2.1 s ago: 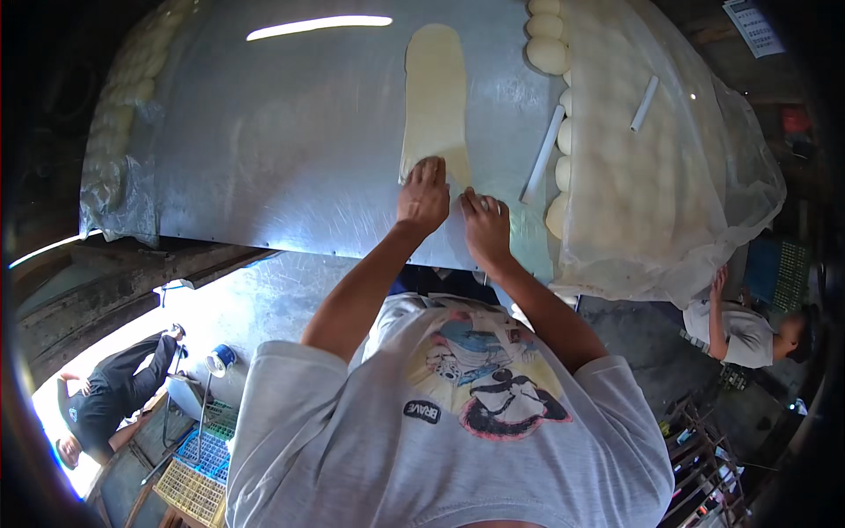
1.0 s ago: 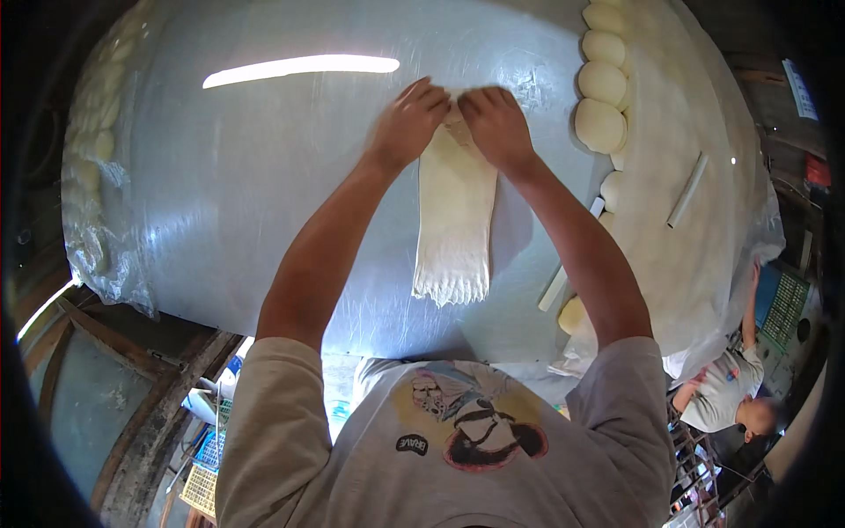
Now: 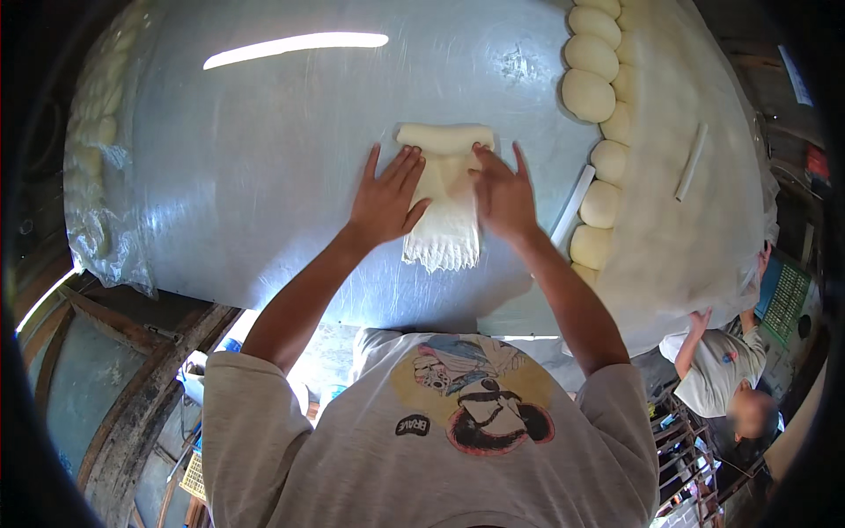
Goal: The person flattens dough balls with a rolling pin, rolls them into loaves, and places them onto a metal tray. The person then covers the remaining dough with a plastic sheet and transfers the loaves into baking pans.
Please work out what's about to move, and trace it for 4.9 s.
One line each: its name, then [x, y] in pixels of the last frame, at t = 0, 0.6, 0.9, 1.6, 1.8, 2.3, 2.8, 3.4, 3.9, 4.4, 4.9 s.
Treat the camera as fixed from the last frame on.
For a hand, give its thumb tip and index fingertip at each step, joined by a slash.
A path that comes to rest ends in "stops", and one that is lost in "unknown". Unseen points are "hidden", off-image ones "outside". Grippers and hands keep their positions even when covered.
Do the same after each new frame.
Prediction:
pale dough piece: [445, 178] [443, 211] [444, 251] [448, 217] [457, 184] [434, 154] [444, 170] [440, 218] [423, 233] [539, 412] hidden
white rolling pin: [568, 218] [568, 218] [568, 218] [568, 218] [568, 218] [568, 218] [568, 218] [568, 218] [568, 218] [554, 188] [417, 236]
left hand: [426, 199]/[420, 146] [424, 217]/[404, 170] [421, 301]/[417, 266] [414, 228]/[425, 210] [469, 129]/[455, 99] [463, 99]/[438, 55] [430, 148]/[403, 100] [374, 224]/[356, 190] [314, 209]/[309, 185] [522, 226]/[530, 198] [390, 267]/[390, 251]
right hand: [471, 172]/[480, 149] [474, 216]/[480, 191] [459, 299]/[473, 267] [485, 222]/[480, 203] [451, 121]/[456, 97] [449, 101]/[469, 62] [469, 130]/[503, 101] [497, 219]/[520, 187] [449, 250]/[442, 229] [540, 415]/[548, 403] [517, 327]/[519, 324]

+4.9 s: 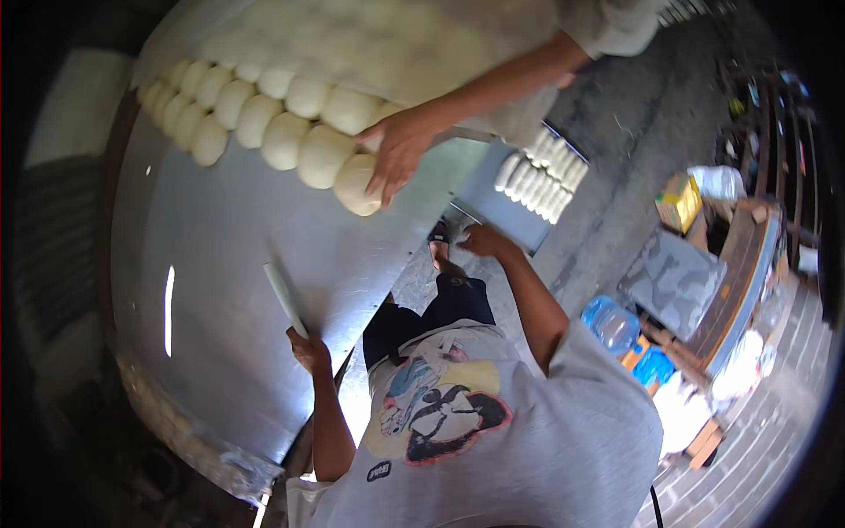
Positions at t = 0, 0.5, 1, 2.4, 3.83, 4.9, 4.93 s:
pale dough piece: [209, 141] [209, 141] [208, 184] [220, 276] [244, 293] [128, 350] [126, 344]
white rolling pin: [288, 304] [275, 312] [281, 303] [203, 246] [287, 227] [292, 185] [292, 185]
left hand: [309, 331]/[299, 323] [293, 319]/[298, 326] [297, 313]/[295, 313] [189, 252]/[179, 253] [276, 353]/[255, 351] [111, 356]/[107, 346] [112, 354]/[108, 344]
right hand: [456, 242]/[465, 235] [248, 227]/[238, 179] [223, 187]/[225, 178] [195, 223]/[187, 206] [340, 239]/[323, 222] [108, 306]/[107, 300] [110, 299]/[106, 295]

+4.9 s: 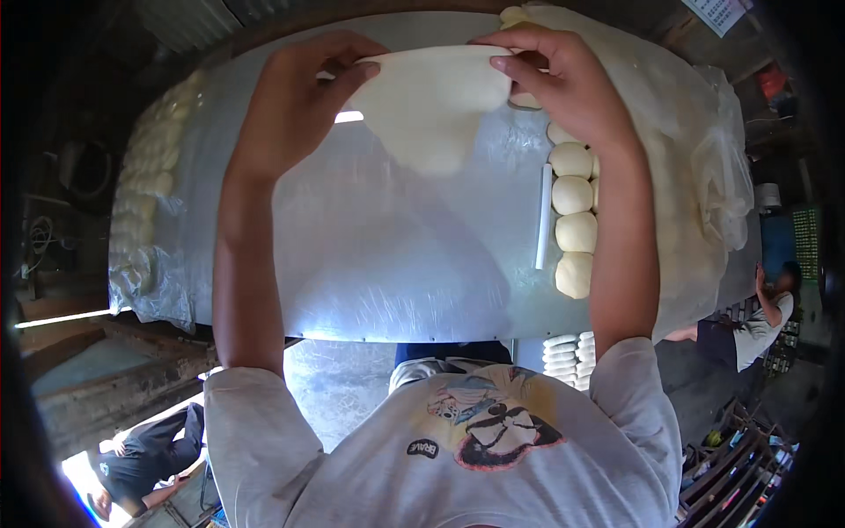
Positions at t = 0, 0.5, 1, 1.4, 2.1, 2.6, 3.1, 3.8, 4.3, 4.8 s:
pale dough piece: [430, 106] [431, 178] [429, 186] [434, 175] [429, 182] [431, 201] [442, 232] [444, 274] [436, 194] [426, 173]
left hand: [373, 69]/[379, 59] [428, 286]/[418, 263] [444, 291]/[440, 266] [411, 113]/[411, 96] [401, 148]/[405, 138] [419, 223]/[412, 191] [419, 272]/[410, 238] [419, 303]/[417, 272] [425, 167]/[419, 160] [437, 147]/[423, 113]
right hand: [485, 75]/[471, 61] [476, 280]/[469, 259] [451, 283]/[450, 269] [444, 106]/[440, 102] [451, 141]/[447, 135] [451, 204]/[455, 183] [463, 262]/[467, 235] [472, 300]/[472, 275] [447, 169]/[446, 159] [430, 147]/[437, 119]

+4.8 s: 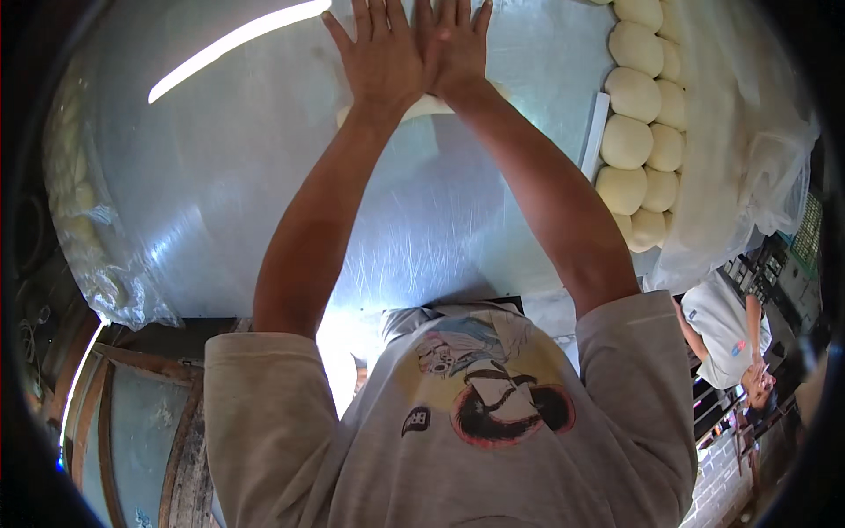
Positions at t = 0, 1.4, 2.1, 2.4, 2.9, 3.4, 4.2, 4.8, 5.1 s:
pale dough piece: [425, 104] [440, 104] [439, 216] [434, 281] [588, 309] hidden hidden hidden hidden
pale dough piece: outside outside outside outside outside outside [593, 50] [438, 205] [429, 176]
white rolling pin: [593, 148] [593, 148] [593, 148] [593, 148] [593, 148] [429, 151] [377, 167] [417, 229] [426, 155]
left hand: [440, 51]/[415, 0] [386, 93]/[351, 55] [310, 273]/[300, 243] [323, 226]/[320, 196] [558, 192]/[553, 155] [424, 180]/[413, 180] [392, 191]/[383, 193] [377, 240]/[364, 232] [375, 134]/[356, 106]
right hand: [428, 53]/[440, 8] [494, 67]/[527, 37] [486, 221]/[492, 196] [448, 306]/[449, 288] [597, 313]/[603, 304] [512, 289]/[507, 277] [604, 76]/[594, 66] [482, 252]/[503, 216] [469, 124]/[481, 90]

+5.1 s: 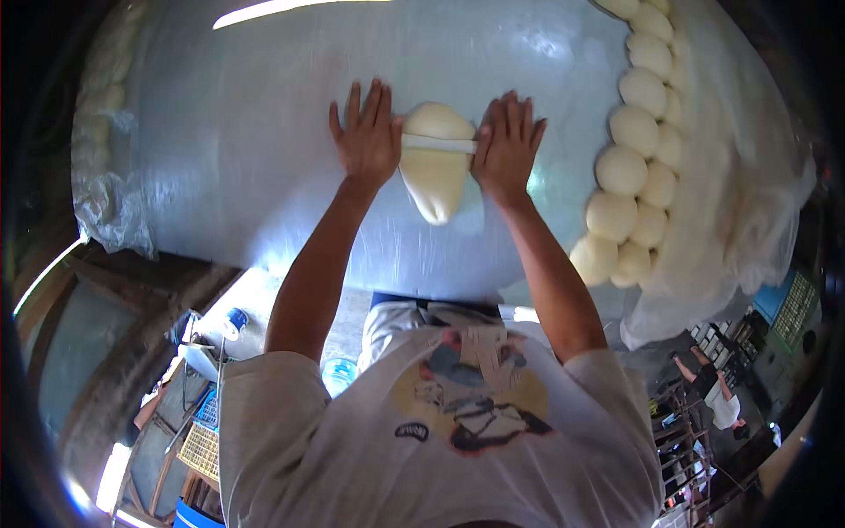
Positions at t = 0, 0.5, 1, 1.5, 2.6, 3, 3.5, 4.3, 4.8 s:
pale dough piece: [436, 161] [443, 108] [433, 113] [441, 136] [431, 148] [466, 147] [445, 112] [446, 119] [449, 127]
white rolling pin: [437, 144] [442, 43] [434, 132] [441, 202] [582, 183] stops
left hand: [398, 112]/[388, 84] [417, 14]/outside [416, 94]/[393, 82] [414, 163]/[388, 122] [418, 41]/[417, 25] [396, 10]/[409, 5] [408, 188]/[415, 176] [439, 258]/[446, 232] [422, 24]/[439, 19]
right hand: [481, 123]/[498, 97] [487, 7]/outside [471, 91]/[493, 61] [468, 173]/[492, 139] [461, 49]/[460, 36] [582, 32]/[554, 10] [496, 210]/[489, 186] [464, 244]/[457, 226] [464, 21]/[454, 15]

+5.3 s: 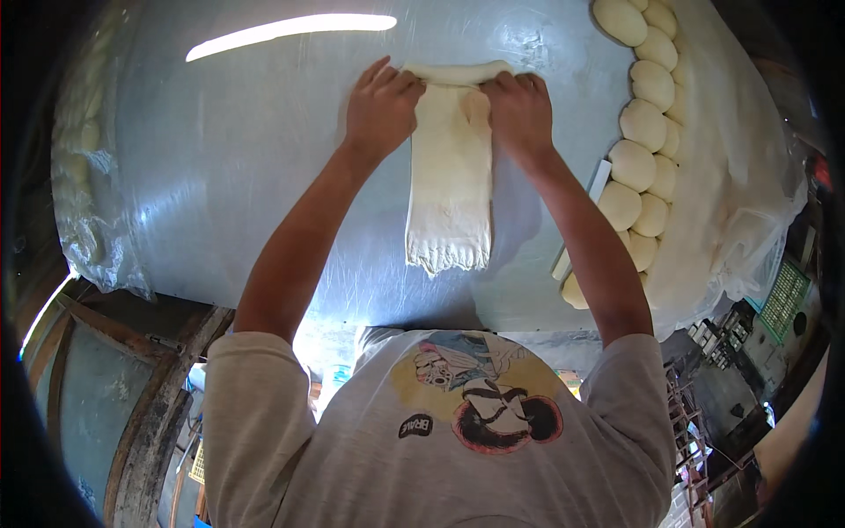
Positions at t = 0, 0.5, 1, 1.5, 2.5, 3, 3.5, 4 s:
pale dough piece: [452, 161] [451, 184] [444, 219] [445, 264] [456, 235] [453, 226] [456, 205] [447, 229]
left hand: [417, 88]/[426, 69] [431, 208]/[419, 153] [421, 250]/[411, 215] [427, 300]/[414, 266] [475, 259]/[471, 214] [464, 255]/[448, 201] [431, 203]/[399, 151] [366, 235]/[355, 200]
right hand: [491, 85]/[486, 79] [477, 190]/[484, 156] [473, 249]/[480, 221] [471, 291]/[482, 258] [448, 239]/[459, 202] [451, 233]/[475, 191] [488, 195]/[527, 164] [482, 235]/[508, 202]

